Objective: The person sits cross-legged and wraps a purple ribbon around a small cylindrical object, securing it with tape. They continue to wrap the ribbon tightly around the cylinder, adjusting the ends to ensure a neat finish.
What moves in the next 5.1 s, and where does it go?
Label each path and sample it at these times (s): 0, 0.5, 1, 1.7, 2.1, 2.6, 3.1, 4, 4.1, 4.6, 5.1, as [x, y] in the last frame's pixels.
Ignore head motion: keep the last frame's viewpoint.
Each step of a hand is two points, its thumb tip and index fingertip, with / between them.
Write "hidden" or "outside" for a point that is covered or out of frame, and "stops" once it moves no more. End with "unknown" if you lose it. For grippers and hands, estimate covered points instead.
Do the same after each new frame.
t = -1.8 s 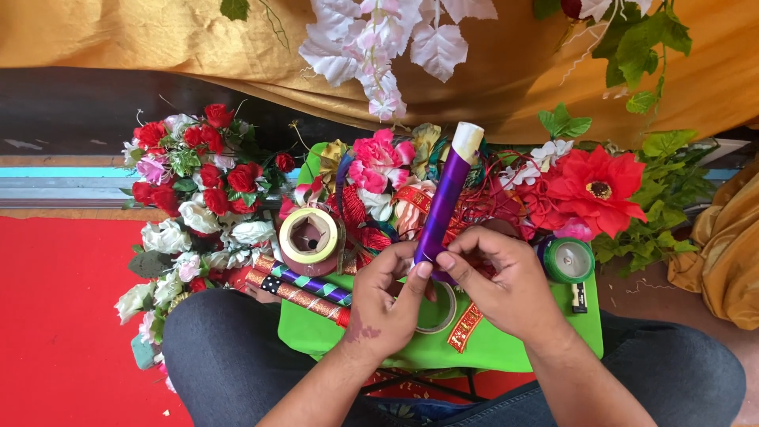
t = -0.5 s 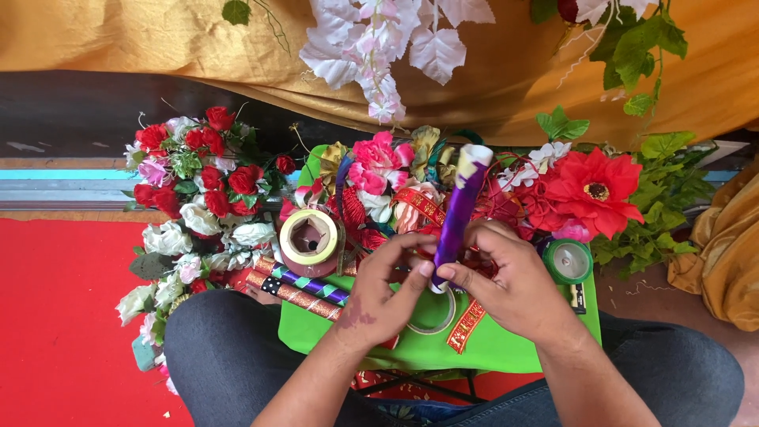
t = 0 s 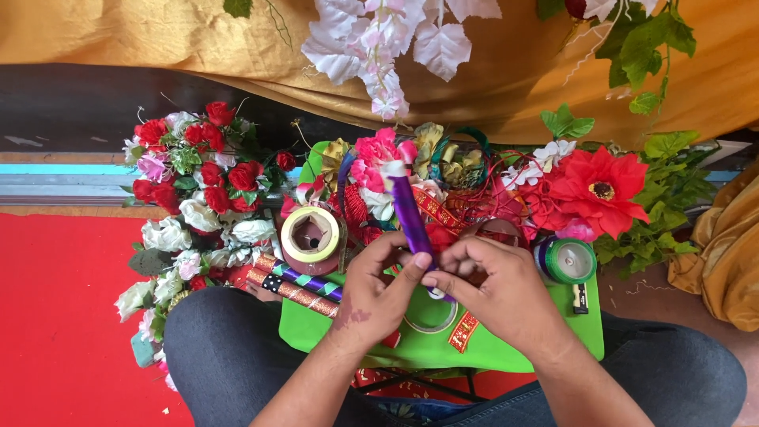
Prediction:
white tube wrapped in purple ribbon: [413, 228] [404, 222] [403, 223] [386, 214] [390, 221] [389, 223] [388, 217] [394, 201] [395, 202] [395, 201] [386, 202]
left hand: [422, 255]/[425, 241] [411, 248]/[419, 236] [410, 253]/[420, 240] [415, 256]/[411, 224] [417, 264]/[418, 227] [407, 265]/[403, 226] [425, 264]/[419, 228] [427, 262]/[423, 228] [428, 261]/[426, 228] [425, 265]/[424, 231] [420, 261]/[420, 231]
right hand: [430, 281]/[442, 269] [441, 280]/[447, 281] [438, 276]/[444, 275] [434, 272]/[442, 273] [439, 270]/[446, 271] [434, 281]/[442, 277] [432, 266]/[445, 263] [444, 263]/[446, 259] [443, 264]/[444, 258] [446, 266]/[447, 248] [454, 263]/[452, 254]

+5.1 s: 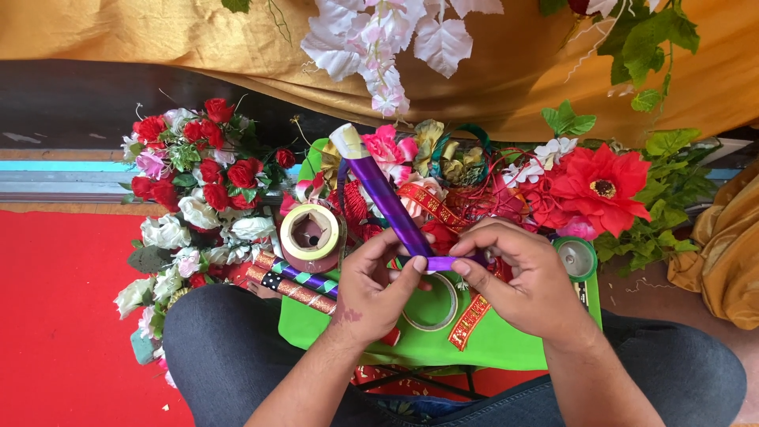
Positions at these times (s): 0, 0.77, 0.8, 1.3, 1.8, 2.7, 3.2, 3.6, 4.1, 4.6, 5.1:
white tube wrapped in purple ribbon: [385, 199] [375, 201] [375, 201] [387, 216] [387, 214] [340, 210] [327, 199] [335, 225] [350, 231] [347, 233] [354, 237]
left hand: [420, 259]/[420, 228] [416, 256]/[413, 229] [416, 257]/[413, 229] [432, 279]/[433, 241] [429, 272]/[428, 239] [397, 249]/[386, 222] [385, 242]/[380, 224] [403, 252]/[386, 228] [420, 259]/[402, 234] [413, 258]/[398, 230] [423, 260]/[407, 230]
right hand: [454, 261]/[452, 252] [480, 236]/[484, 216] [481, 235]/[484, 215] [464, 241]/[475, 220] [470, 239]/[459, 225] [421, 276]/[412, 265] [413, 303]/[418, 296] [423, 263]/[419, 252] [428, 256]/[426, 258] [434, 251]/[426, 256] [433, 255]/[433, 260]

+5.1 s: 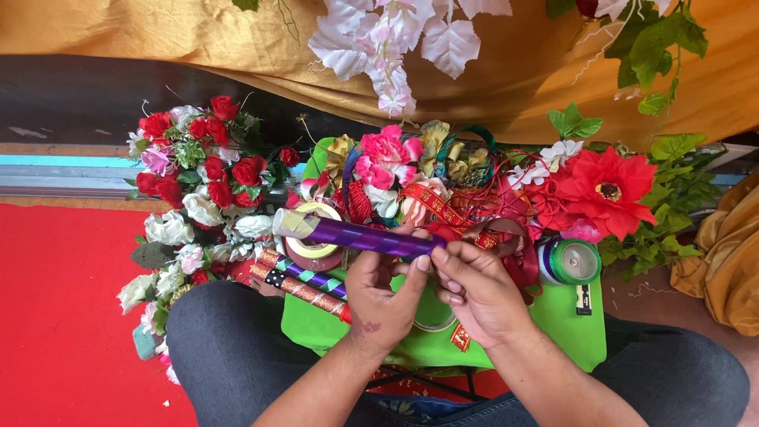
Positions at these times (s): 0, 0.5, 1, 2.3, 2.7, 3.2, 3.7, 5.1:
white tube wrapped in purple ribbon: [359, 236] [387, 230] [401, 235] [404, 235] [406, 236] [407, 235] [407, 239] [410, 241]
left hand: [427, 260]/[412, 229] [343, 238]/[335, 206] [355, 236]/[347, 215] [368, 235]/[352, 222] [379, 242]/[357, 227] [374, 235]/[359, 220] [378, 238]/[362, 222] [381, 232]/[369, 215]
right hand: [437, 255]/[437, 260] [462, 251]/[463, 250] [472, 249]/[479, 248] [475, 244]/[483, 243] [487, 235]/[490, 229] [485, 238]/[492, 230] [483, 241]/[484, 235] [476, 255]/[484, 256]

